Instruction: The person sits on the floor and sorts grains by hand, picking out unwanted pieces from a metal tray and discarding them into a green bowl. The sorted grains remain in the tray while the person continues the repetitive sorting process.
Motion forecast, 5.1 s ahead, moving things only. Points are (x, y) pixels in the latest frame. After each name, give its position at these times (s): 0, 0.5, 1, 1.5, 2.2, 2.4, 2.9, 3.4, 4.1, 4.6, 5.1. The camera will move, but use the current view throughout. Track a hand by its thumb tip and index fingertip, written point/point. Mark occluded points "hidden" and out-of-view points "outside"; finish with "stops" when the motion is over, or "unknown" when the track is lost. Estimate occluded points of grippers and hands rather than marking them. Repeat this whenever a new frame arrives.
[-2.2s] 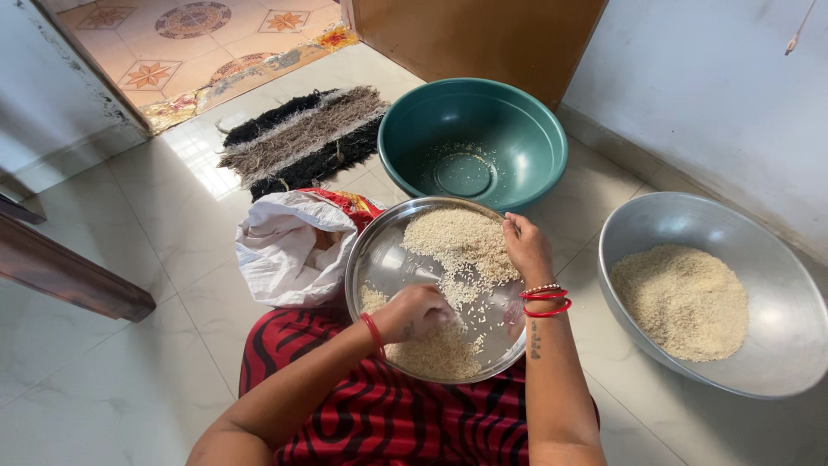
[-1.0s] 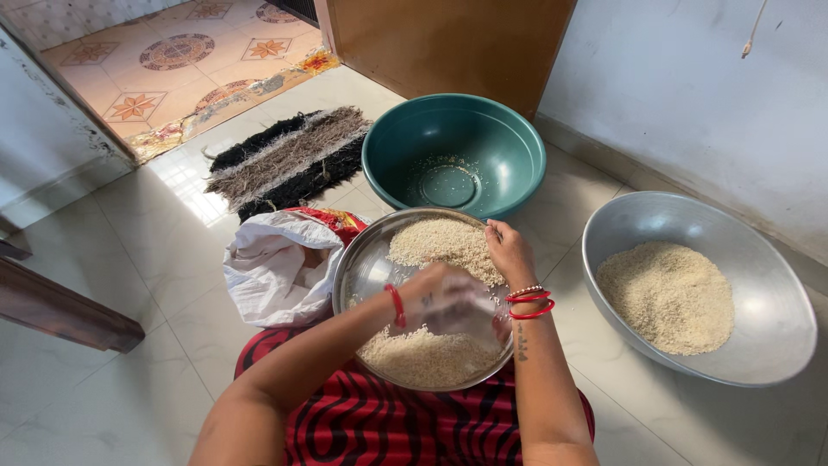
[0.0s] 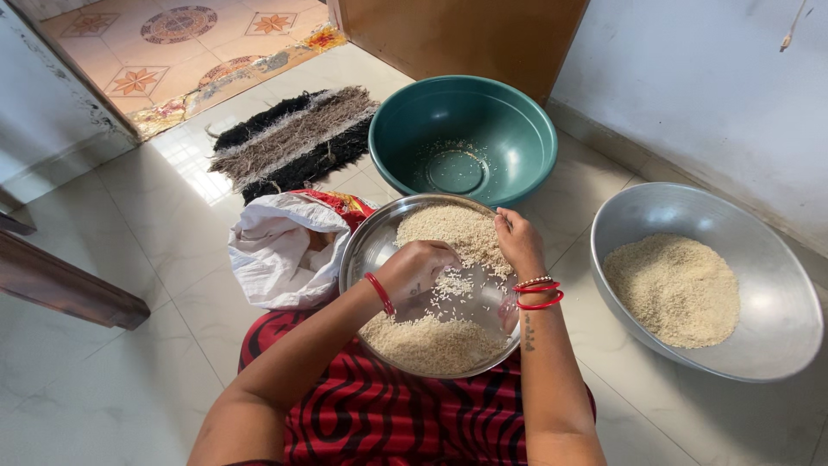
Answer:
left hand: (442, 269)/(463, 267) (439, 292)/(444, 287) (445, 278)/(445, 268) (444, 212)/(453, 200) (425, 273)/(432, 269) (418, 277)/(421, 277) (435, 299)/(441, 295) (451, 315)/(457, 317) (436, 326)/(457, 328) (434, 325)/(460, 329) (442, 321)/(461, 317)

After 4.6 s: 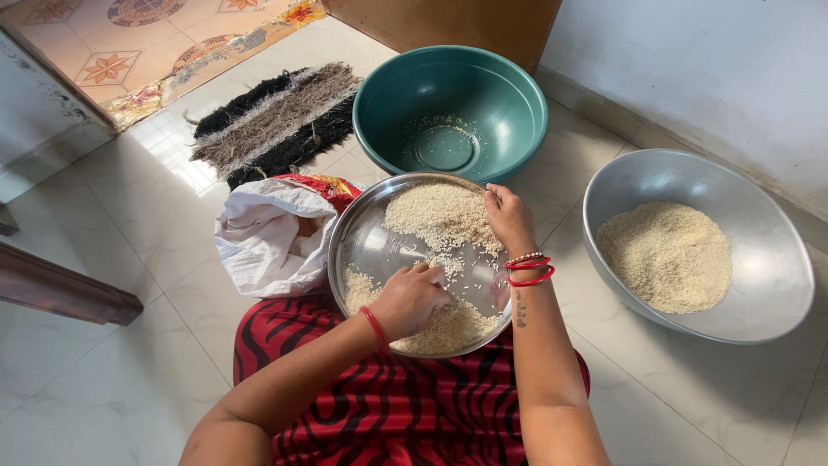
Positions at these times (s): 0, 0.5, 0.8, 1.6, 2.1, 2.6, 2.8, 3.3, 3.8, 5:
left hand: (426, 303)/(452, 305) (435, 299)/(454, 293) (449, 311)/(484, 313) (439, 318)/(468, 313) (458, 304)/(467, 296) (477, 292)/(473, 283) (471, 200)/(475, 185) (468, 295)/(469, 294) (474, 283)/(474, 276) (475, 295)/(473, 293)

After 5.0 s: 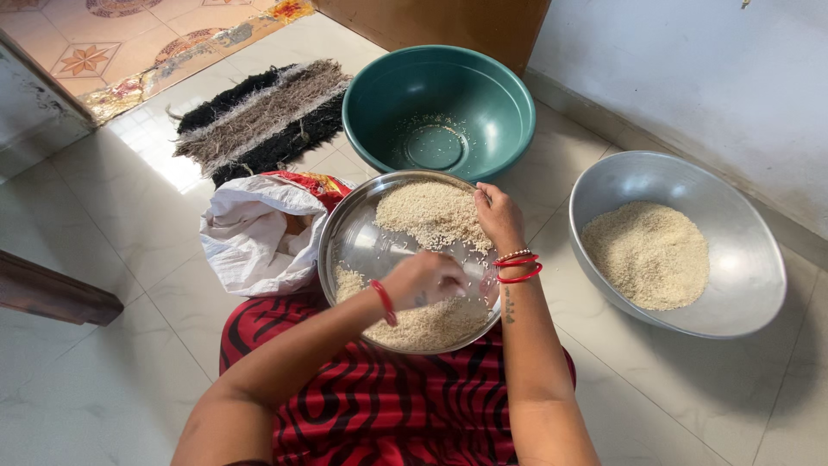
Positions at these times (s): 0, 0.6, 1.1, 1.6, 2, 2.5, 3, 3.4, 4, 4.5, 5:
left hand: (466, 291)/(463, 290) (486, 312)/(485, 306) (431, 215)/(440, 211) (433, 298)/(439, 299) (422, 275)/(432, 272) (441, 318)/(454, 277) (496, 304)/(500, 261) (483, 332)/(500, 306) (427, 247)/(442, 236) (399, 221)/(415, 210) (409, 242)/(408, 246)
right hand: (477, 191)/(479, 184) (479, 191)/(482, 186) (487, 184)/(480, 183) (487, 185)/(482, 185) (485, 184)/(481, 184) (484, 179)/(481, 179) (490, 178)/(483, 180) (495, 175)/(489, 174) (492, 178)/(491, 174) (487, 181)/(487, 176) (485, 182)/(485, 177)

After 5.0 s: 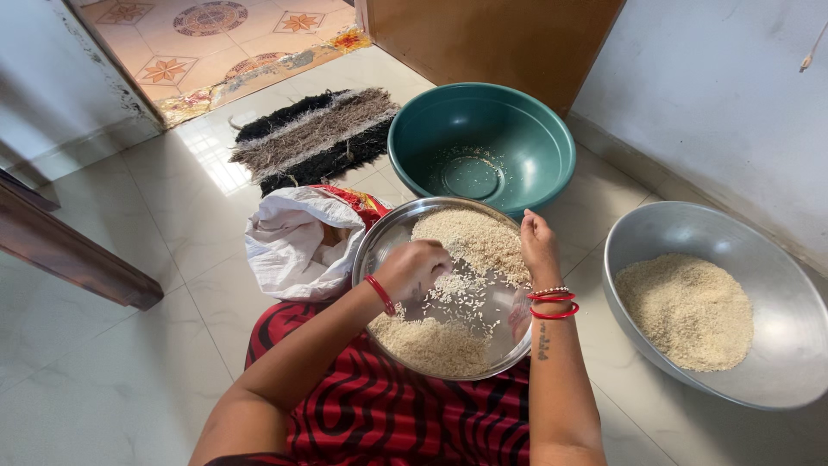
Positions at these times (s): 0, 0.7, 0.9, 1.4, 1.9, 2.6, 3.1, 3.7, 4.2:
left hand: (447, 267)/(446, 271) (434, 287)/(432, 290) (430, 300)/(430, 295) (434, 300)/(433, 296) (445, 310)/(442, 301) (472, 262)/(476, 263) (471, 267)/(479, 261) (471, 264)/(472, 266) (478, 272)/(471, 268)

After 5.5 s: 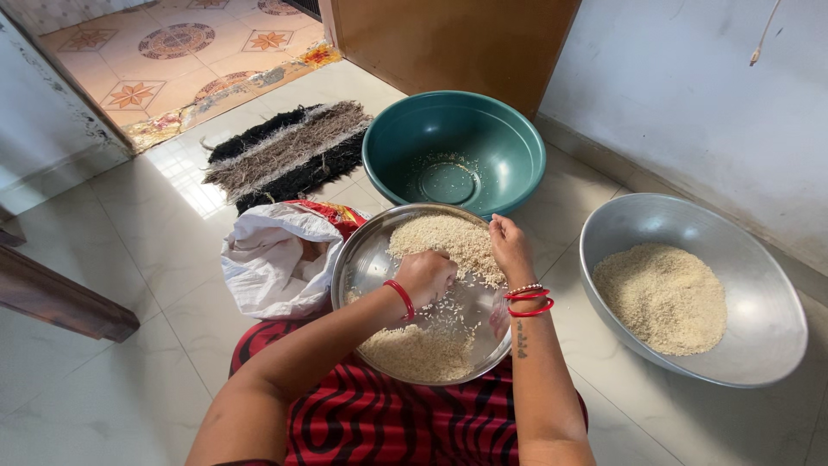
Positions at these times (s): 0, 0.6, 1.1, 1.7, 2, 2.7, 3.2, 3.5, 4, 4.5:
left hand: (446, 282)/(447, 282) (437, 280)/(435, 282) (449, 286)/(445, 287) (434, 276)/(426, 276) (424, 291)/(422, 298) (405, 270)/(415, 266) (410, 288)/(412, 290) (407, 279)/(412, 282) (409, 286)/(412, 287) (419, 287)/(418, 282)

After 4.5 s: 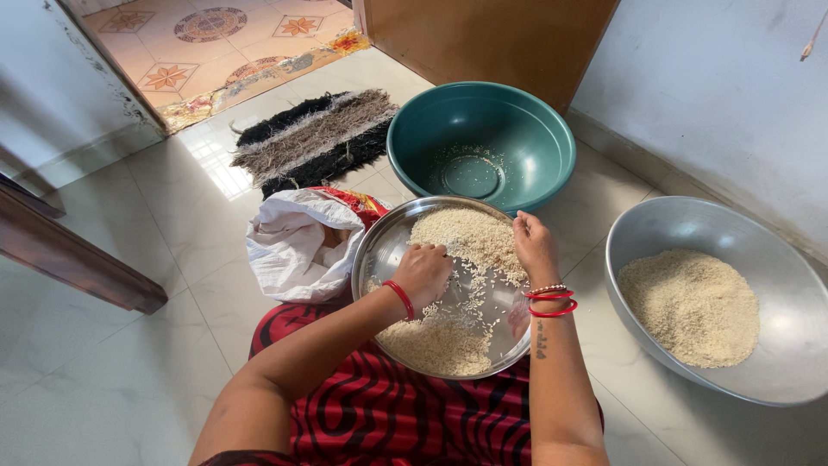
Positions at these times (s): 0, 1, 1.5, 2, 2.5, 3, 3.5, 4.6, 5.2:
left hand: (442, 278)/(441, 274) (424, 255)/(429, 258) (436, 297)/(432, 302) (407, 256)/(420, 250) (419, 308)/(434, 283) (453, 326)/(468, 297) (452, 301)/(468, 294) (445, 300)/(461, 295) (459, 349)/(482, 318)

